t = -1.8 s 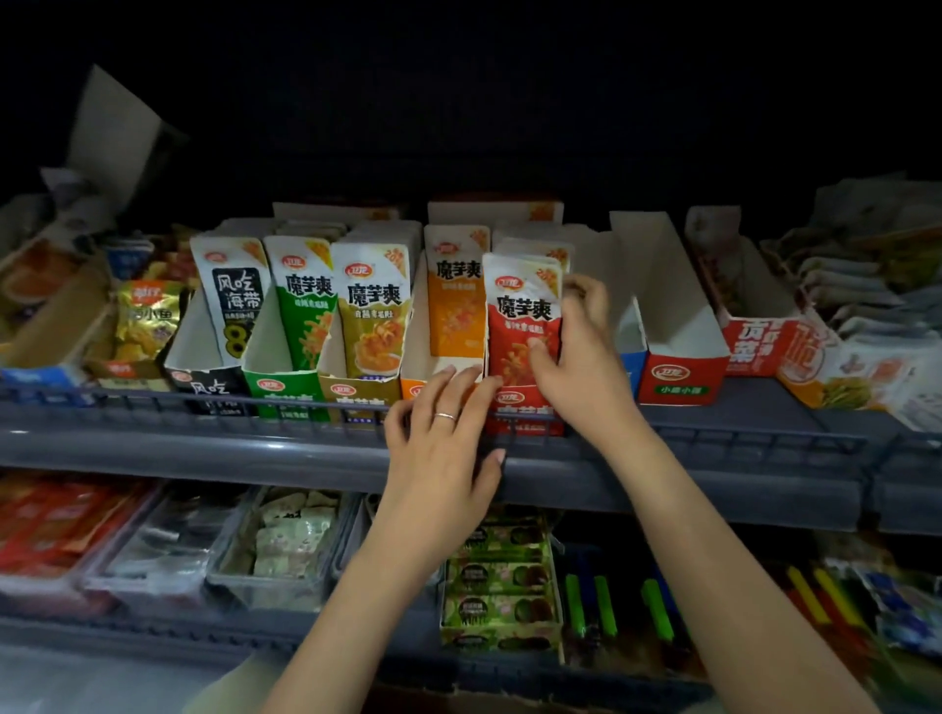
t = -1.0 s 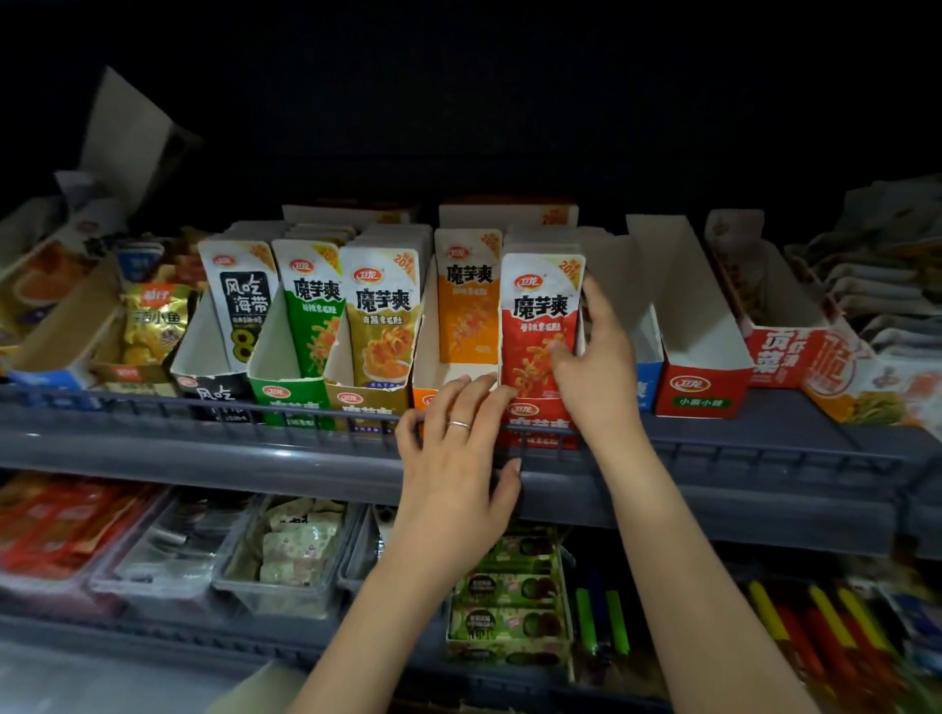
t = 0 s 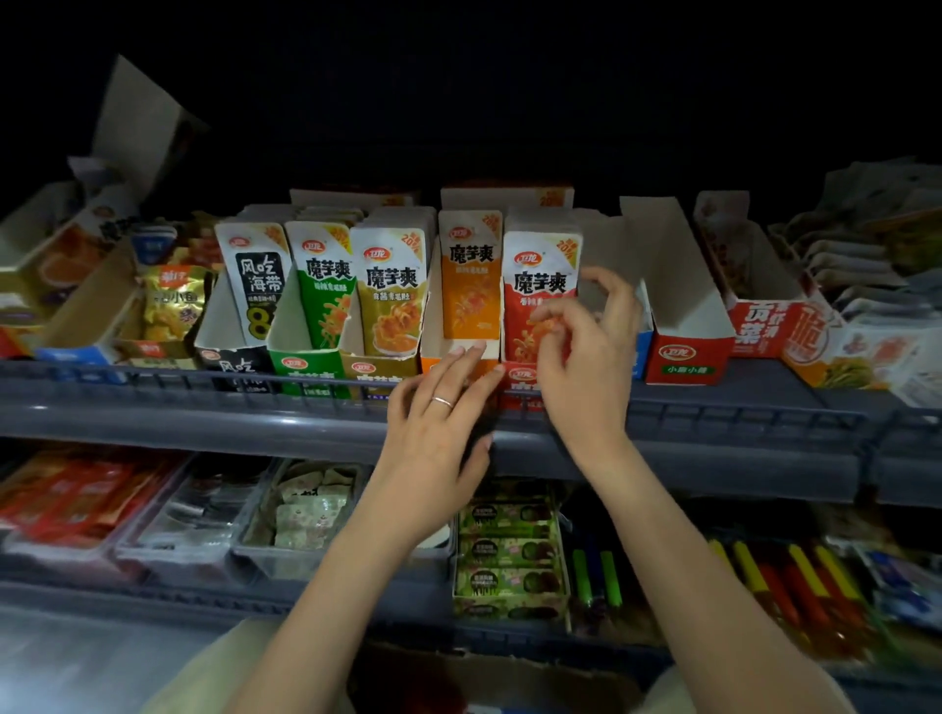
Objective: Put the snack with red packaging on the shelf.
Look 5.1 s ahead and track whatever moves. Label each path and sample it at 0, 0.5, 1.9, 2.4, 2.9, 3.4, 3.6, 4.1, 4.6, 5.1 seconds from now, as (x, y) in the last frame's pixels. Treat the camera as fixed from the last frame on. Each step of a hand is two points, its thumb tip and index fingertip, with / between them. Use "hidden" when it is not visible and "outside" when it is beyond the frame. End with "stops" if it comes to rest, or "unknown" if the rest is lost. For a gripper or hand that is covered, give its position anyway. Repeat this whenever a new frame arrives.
red konjac snack packet: (539, 299) (530, 320) (530, 320) (530, 320) (530, 320) (530, 320) (530, 320) (530, 320) hidden hidden
red konjac snack packet: hidden outside outside outside (480, 704) (473, 492) (543, 401) (565, 241) (549, 297) (540, 296)
left hand: (486, 434)/(498, 366) (414, 601)/(429, 587) outside outside (464, 681)/(435, 650) (473, 514)/(483, 511) (498, 478)/(506, 445) (522, 471)/(527, 415) (528, 395)/(518, 341) (535, 370)/(529, 367)
right hand: (555, 320)/(540, 313) (495, 610)/(488, 633) outside outside (482, 585)/(469, 596) (473, 522)/(465, 491) (532, 432)/(538, 404) (570, 283)/(564, 277) (552, 298)/(561, 274) (553, 291)/(579, 249)

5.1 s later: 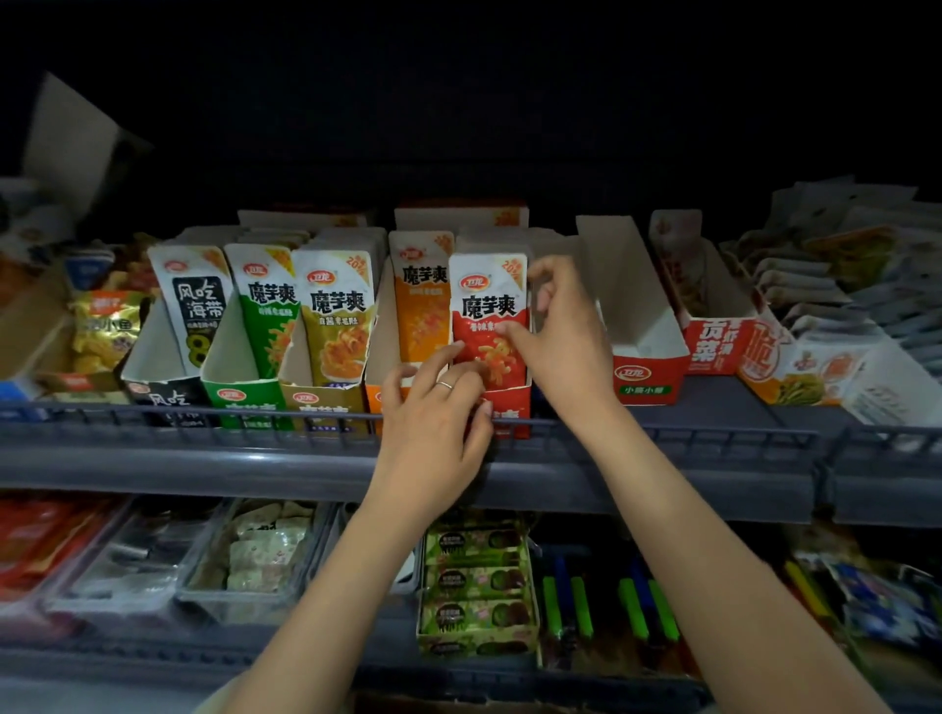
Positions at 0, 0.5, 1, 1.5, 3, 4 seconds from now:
blue and white display box: (556, 294) (566, 325) (568, 352) (579, 365) stops
left hand: (485, 398)/(480, 393) (487, 394)/(478, 384) (484, 395)/(477, 388) (508, 505)/(521, 476) outside outside
right hand: (503, 314)/(527, 272) (561, 359)/(550, 346) (573, 422)/(539, 384) (618, 489)/(589, 439) outside outside

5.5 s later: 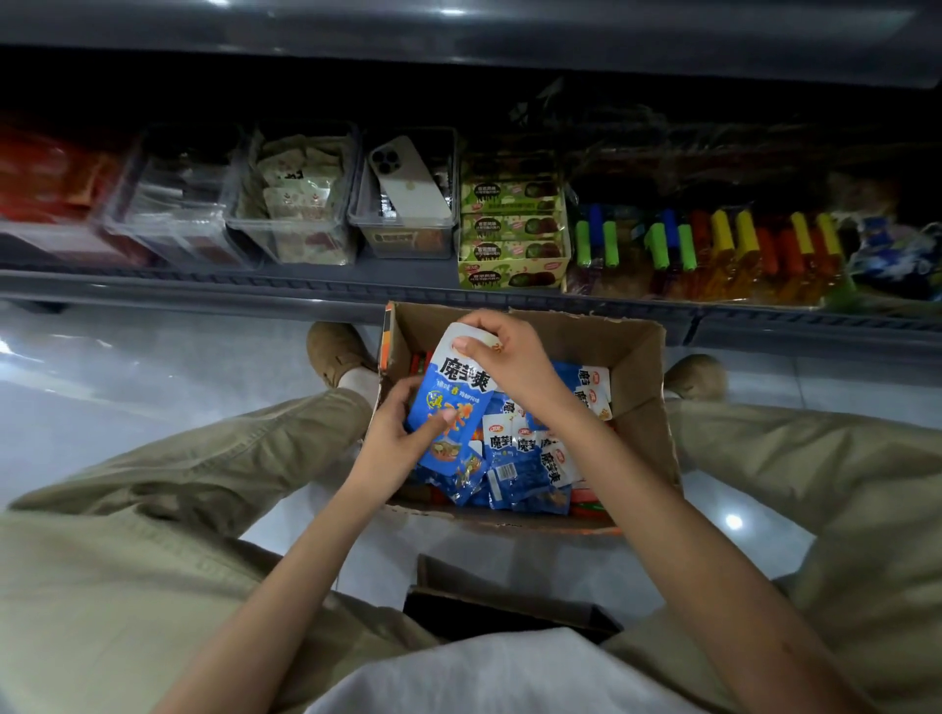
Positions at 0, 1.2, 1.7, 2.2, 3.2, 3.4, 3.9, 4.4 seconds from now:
blue konjac snack packets: (455, 397) outside outside outside outside outside outside outside
left hand: (453, 411)/(441, 382) outside outside outside outside outside outside (628, 17)/outside
right hand: (456, 339)/(453, 336) outside outside outside outside outside outside outside

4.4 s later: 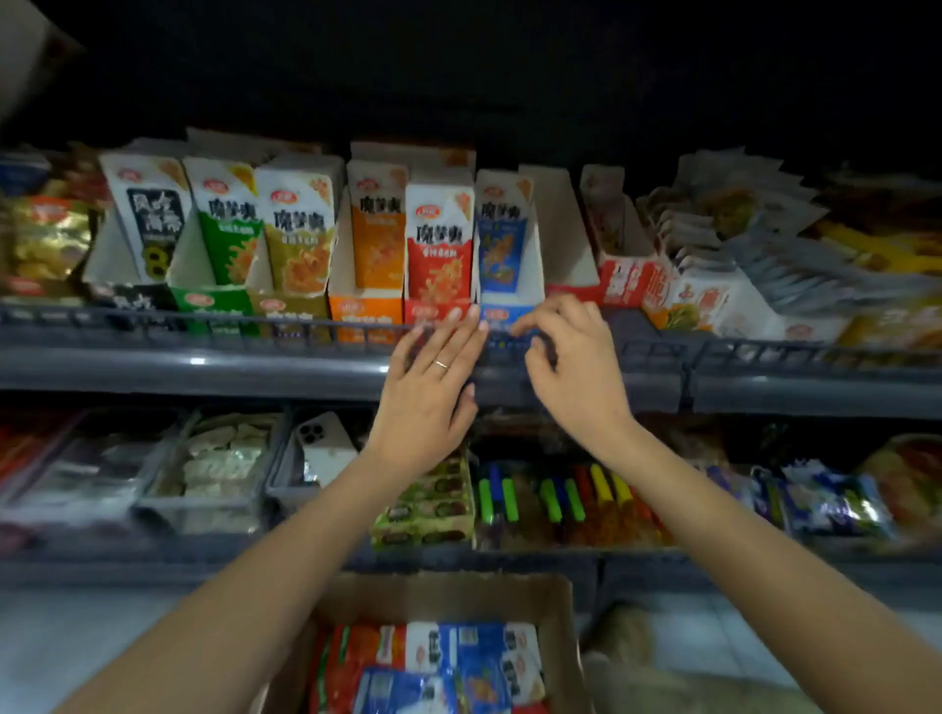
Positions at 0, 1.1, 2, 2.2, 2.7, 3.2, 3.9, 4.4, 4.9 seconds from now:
blue konjac snack packets: hidden hidden outside outside outside outside (285, 675) (448, 476) (582, 185)
left hand: (467, 382)/(481, 323) outside outside/(218, 706) outside/(169, 689) outside/(208, 696) (250, 709)/(259, 694) (302, 684)/(260, 604) (445, 494)/(426, 402) (485, 304)/(469, 264)
right hand: (536, 339)/(515, 329) outside outside outside outside (400, 704)/(386, 688) (336, 692)/(332, 679) (447, 485)/(453, 451) (591, 186)/(614, 173)

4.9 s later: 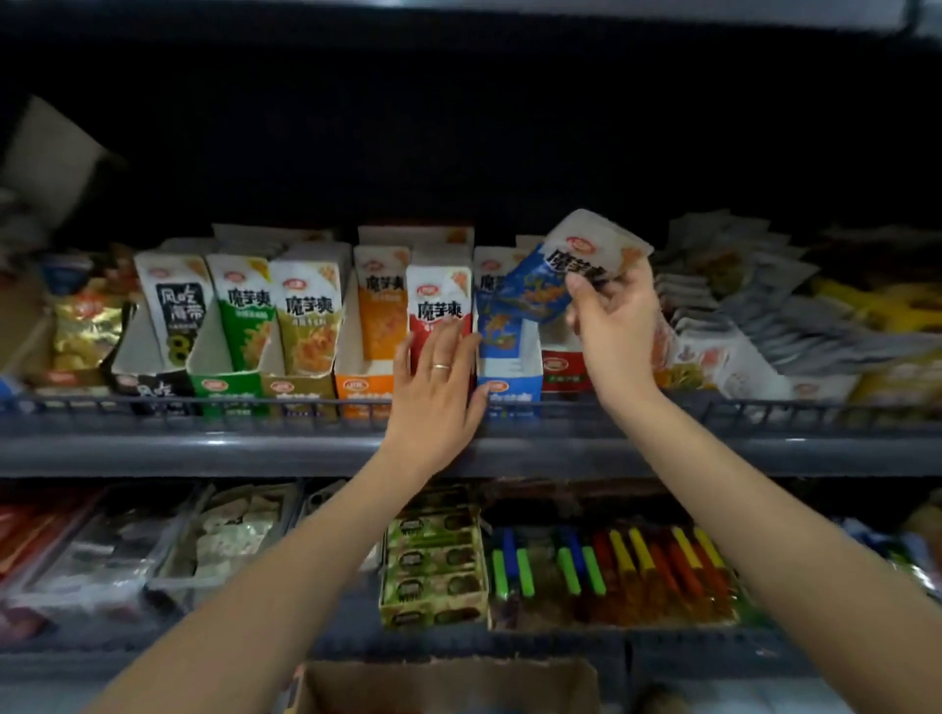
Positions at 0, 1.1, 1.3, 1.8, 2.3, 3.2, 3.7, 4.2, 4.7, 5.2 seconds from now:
blue konjac snack packets: (564, 275) (502, 302) (500, 302) stops
left hand: (484, 380)/(467, 341) (469, 401)/(473, 367) (469, 401)/(473, 365) (468, 402)/(473, 369) (465, 403)/(467, 357) outside outside outside outside outside
right hand: (574, 273)/(593, 262) (516, 295)/(513, 283) (515, 302)/(502, 272) (507, 341)/(488, 304) (514, 344)/(494, 350) outside outside outside outside outside

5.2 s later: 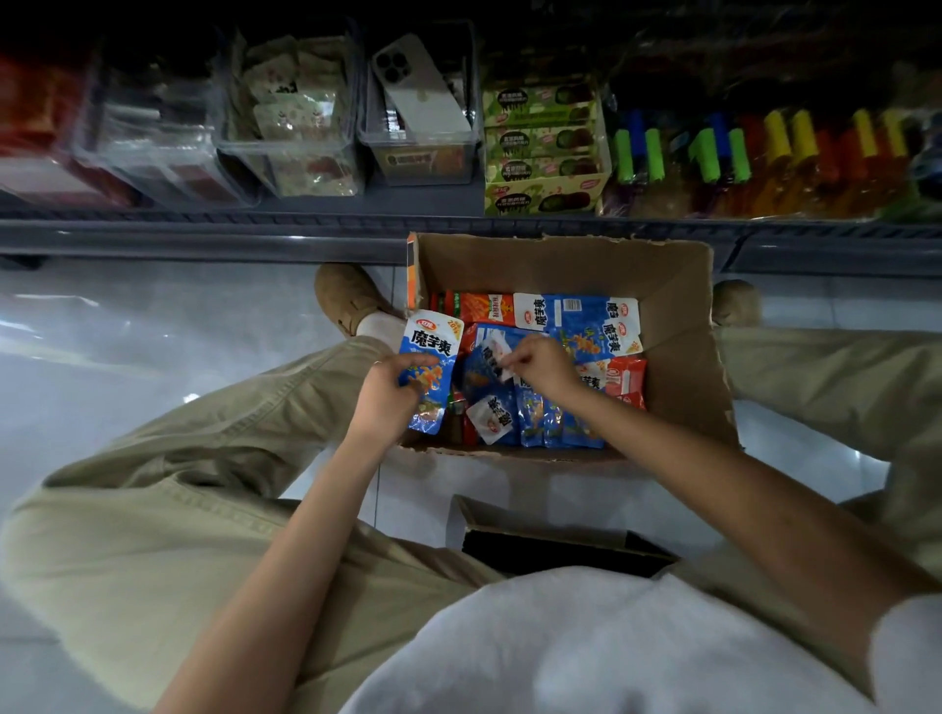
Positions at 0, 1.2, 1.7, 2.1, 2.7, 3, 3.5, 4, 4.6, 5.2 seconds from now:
blue konjac snack packets: (427, 371) (603, 295) (872, 25) hidden hidden hidden outside outside outside outside
left hand: (416, 378)/(436, 358) (553, 335)/(540, 288) (653, 190)/(656, 104) outside outside outside outside outside outside outside
right hand: (511, 362)/(504, 361) (583, 257)/(583, 227) (692, 79)/(701, 81) outside unknown

